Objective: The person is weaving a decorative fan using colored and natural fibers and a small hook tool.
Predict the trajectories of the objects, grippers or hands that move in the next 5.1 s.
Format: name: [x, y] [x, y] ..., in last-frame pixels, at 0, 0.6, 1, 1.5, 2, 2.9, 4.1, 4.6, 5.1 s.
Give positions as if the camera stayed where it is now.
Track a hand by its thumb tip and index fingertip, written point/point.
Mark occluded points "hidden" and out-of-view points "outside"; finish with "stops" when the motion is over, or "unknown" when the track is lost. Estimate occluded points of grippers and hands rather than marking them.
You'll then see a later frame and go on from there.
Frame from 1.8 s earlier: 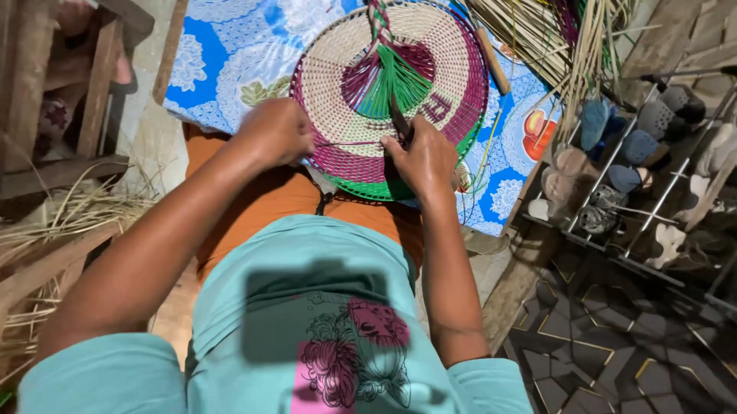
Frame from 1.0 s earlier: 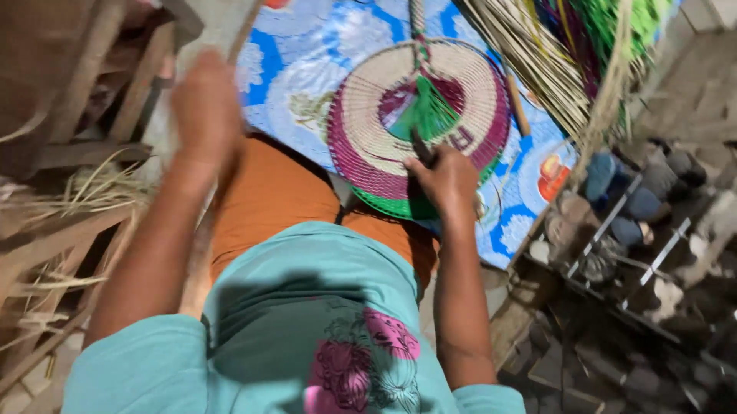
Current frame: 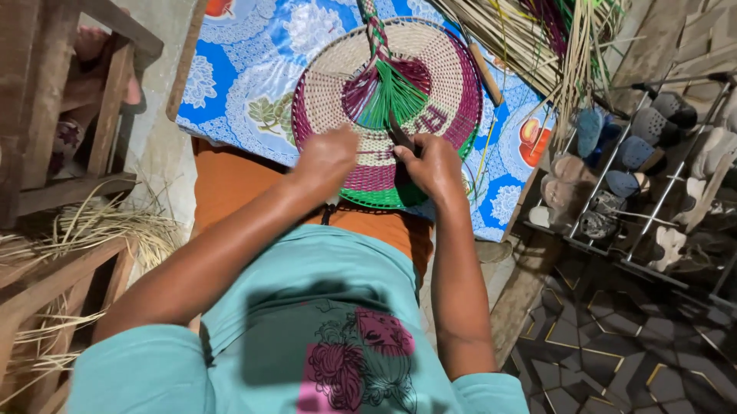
small dark blade tool: [400, 135] [401, 139] [402, 143] [403, 142] [405, 141] [410, 141] [434, 161] [406, 165] [384, 174]
purple fiber strand: [371, 152] [363, 157] [376, 150] [330, 155] [165, 159] [285, 44] [277, 41] stops
left hand: [342, 148]/[347, 151] [346, 154]/[333, 155] [356, 157]/[359, 155] [255, 144]/[258, 144] [379, 157]/[350, 156] [373, 157]/[365, 155] [324, 148]/[321, 142] [324, 149]/[321, 141] [353, 160]/[354, 156]
right hand: [396, 151]/[404, 154] [392, 159]/[408, 159] [399, 161]/[407, 161] [403, 159]/[408, 162] [395, 159]/[410, 163] [402, 159]/[409, 163] [435, 172]/[428, 172] [413, 187]/[404, 164] [397, 187]/[387, 178]

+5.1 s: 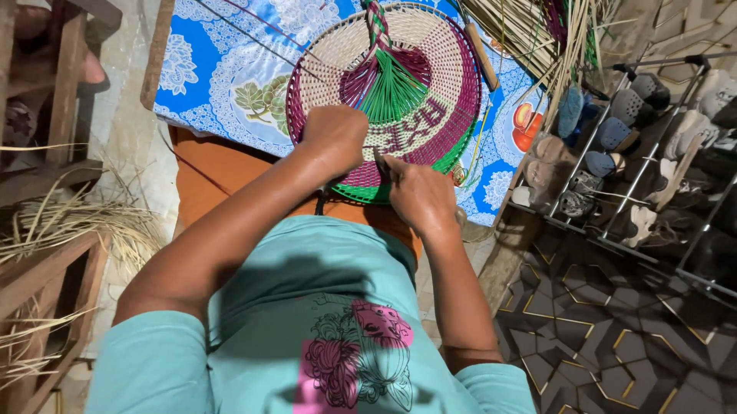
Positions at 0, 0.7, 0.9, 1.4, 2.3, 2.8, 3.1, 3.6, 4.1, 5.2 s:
small dark blade tool: [382, 163] [381, 170] [379, 164] [415, 152] [433, 127] [438, 124] [432, 123] [405, 122] [401, 129] [399, 125]
purple fiber strand: [265, 23] [273, 32] [199, 188] [233, 124] [236, 115] [235, 113] [236, 111] [254, 108] [341, 141] [351, 145]
left hand: [349, 149]/[349, 144] [368, 152]/[365, 150] [359, 140]/[356, 130] [389, 174]/[372, 193] [353, 148]/[358, 148] [351, 148]/[359, 147] [354, 149]/[355, 151] [346, 137]/[348, 142] [306, 143]/[296, 140] [329, 133]/[321, 120]
right hand: [397, 177]/[384, 168] [387, 178]/[382, 175] [388, 178]/[384, 175] [392, 168]/[405, 173] [422, 148]/[433, 155] [419, 146]/[432, 152] [415, 146]/[427, 151] [385, 147]/[402, 146] [396, 147]/[406, 138] [391, 149]/[408, 140]

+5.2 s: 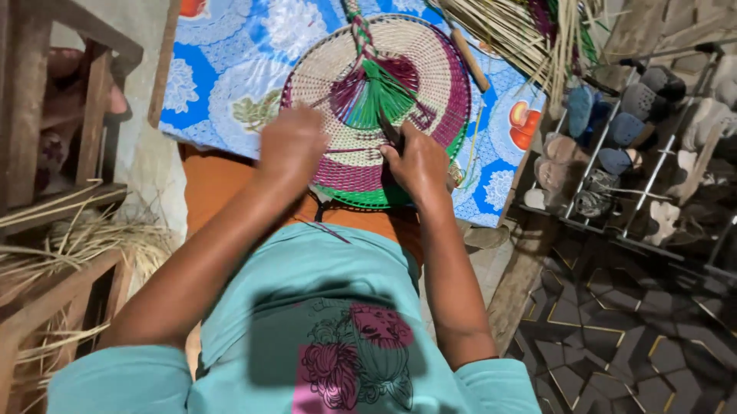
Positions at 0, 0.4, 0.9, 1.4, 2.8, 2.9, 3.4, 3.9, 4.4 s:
small dark blade tool: [389, 129] [384, 131] [383, 133] [390, 132] [396, 133] [396, 133] [397, 133] [421, 133] [381, 166]
purple fiber strand: [346, 151] [362, 146] [328, 156] [344, 68] [255, 63] [252, 60] [231, 50] stops
left hand: [324, 141]/[316, 129] [344, 151]/[343, 150] [271, 169]/[231, 178] [346, 154]/[338, 148] [363, 151]/[349, 148] [360, 150]/[351, 146] [318, 146]/[309, 140] [309, 142]/[307, 138] [313, 146]/[314, 139]
right hand: [383, 152]/[399, 143] [388, 150]/[397, 145] [373, 145]/[400, 148] [389, 151]/[396, 145] [396, 151]/[399, 149] [396, 151]/[400, 149] [395, 148]/[400, 148] [423, 149]/[418, 151] [399, 180]/[382, 161]

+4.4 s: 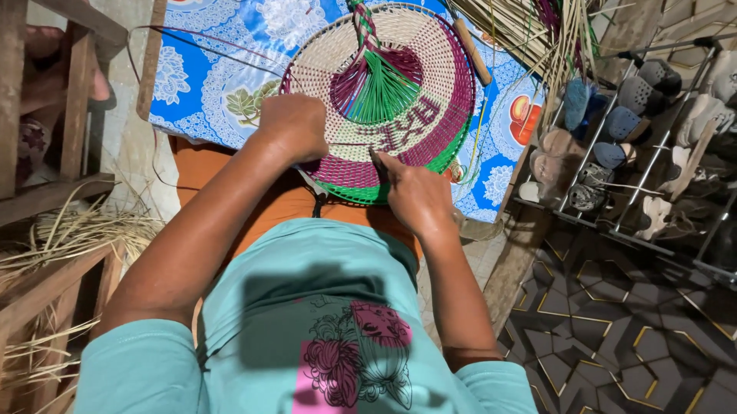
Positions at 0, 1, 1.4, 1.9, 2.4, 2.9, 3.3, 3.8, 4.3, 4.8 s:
small dark blade tool: [379, 163] [374, 164] [401, 143] [521, 137] [431, 127] [419, 123] [435, 117] [430, 120] [399, 119] [400, 127]
purple fiber strand: [219, 40] [115, 95] [106, 56] [454, 159] [410, 138] [400, 140] [404, 139] [405, 136] [364, 135] [383, 140]
left hand: [309, 142]/[310, 134] [356, 149]/[352, 147] [350, 155]/[351, 150] [369, 188]/[369, 193] [341, 136]/[346, 136] [343, 145]/[352, 146] [341, 145]/[354, 143] [346, 146]/[347, 148] [335, 135]/[340, 142] [356, 148]/[360, 151]
right hand: [398, 178]/[380, 158] [384, 179]/[376, 171] [376, 151]/[384, 125] [499, 134]/[506, 140] [409, 146]/[425, 154] [409, 145]/[422, 152] [415, 139]/[426, 144] [411, 143]/[427, 149] [377, 142]/[397, 144] [393, 143]/[398, 138]

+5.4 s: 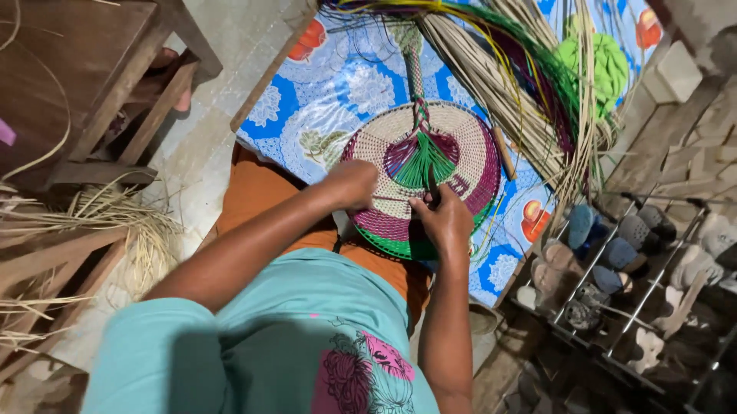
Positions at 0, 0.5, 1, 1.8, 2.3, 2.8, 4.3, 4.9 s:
purple fiber strand: [391, 199] [399, 199] [400, 198] [400, 198] [401, 197] [401, 197] [423, 193] [345, 191]
left hand: [369, 199]/[366, 199] [383, 206]/[374, 202] [382, 202]/[373, 200] [384, 201]/[375, 199] [388, 203]/[375, 202] [388, 200]/[376, 199] [400, 189]/[399, 192] [303, 175]/[295, 178]
right hand: [407, 204]/[427, 203] [413, 203]/[426, 203] [413, 203]/[427, 202] [413, 204]/[427, 204] [412, 204]/[425, 204] [412, 204]/[427, 205] [427, 199]/[432, 208] [422, 206]/[433, 210]

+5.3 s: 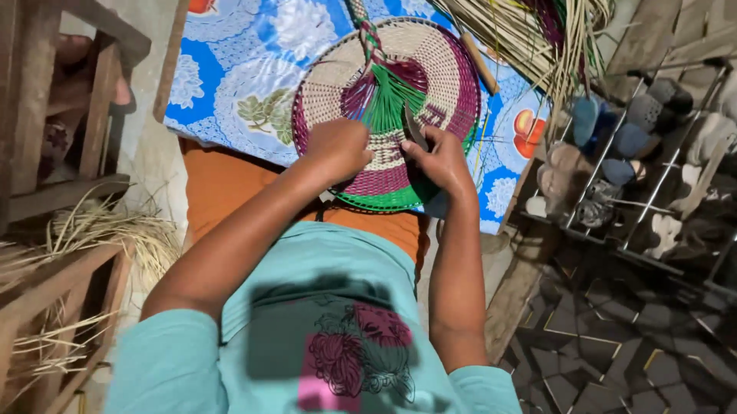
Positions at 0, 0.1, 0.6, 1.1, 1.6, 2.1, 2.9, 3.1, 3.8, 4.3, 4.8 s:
small dark blade tool: [413, 129] [416, 126] [414, 123] [422, 126] [422, 128] [420, 127] [445, 122] [451, 132] [415, 159] [391, 162] [389, 162]
purple fiber strand: [386, 147] [389, 144] [355, 150] [331, 148] [350, 92] [380, 144] [233, 64] [235, 64] [234, 63] [231, 64] [221, 60]
left hand: [372, 156]/[357, 157] [368, 150]/[359, 149] [338, 170]/[319, 158] [266, 151]/[255, 149] [372, 153]/[366, 149] [362, 152]/[348, 153] [342, 149]/[338, 150] [343, 150]/[339, 149] [343, 151]/[340, 150] [354, 153]/[344, 145] [351, 150]/[344, 145]
right hand: [404, 146]/[412, 150] [407, 145]/[415, 148] [391, 149]/[418, 145] [412, 145]/[417, 144] [410, 145]/[417, 149] [408, 145]/[414, 148] [438, 130]/[428, 139] [452, 143]/[439, 146] [425, 175]/[413, 156] [409, 182]/[394, 163] [406, 177]/[393, 161]

